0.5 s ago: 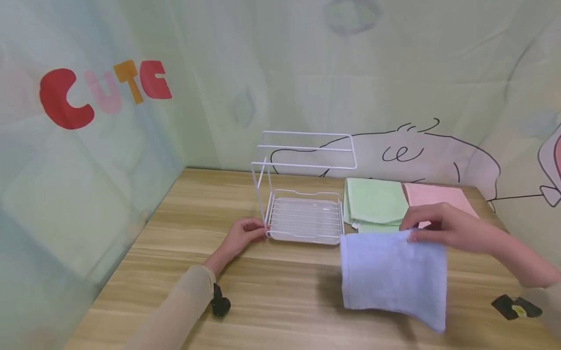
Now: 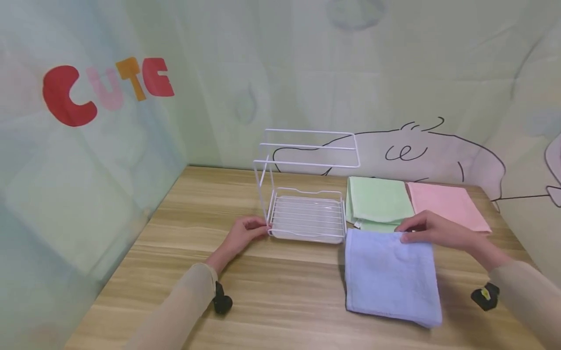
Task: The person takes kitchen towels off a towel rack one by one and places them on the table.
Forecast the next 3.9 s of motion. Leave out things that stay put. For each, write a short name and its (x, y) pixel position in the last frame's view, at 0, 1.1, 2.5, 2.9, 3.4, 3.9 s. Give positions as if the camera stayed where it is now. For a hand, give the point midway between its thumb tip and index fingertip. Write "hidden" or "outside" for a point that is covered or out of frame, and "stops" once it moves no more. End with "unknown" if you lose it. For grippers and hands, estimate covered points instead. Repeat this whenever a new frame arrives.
right hand: (385, 237) (389, 242) (397, 239) stops

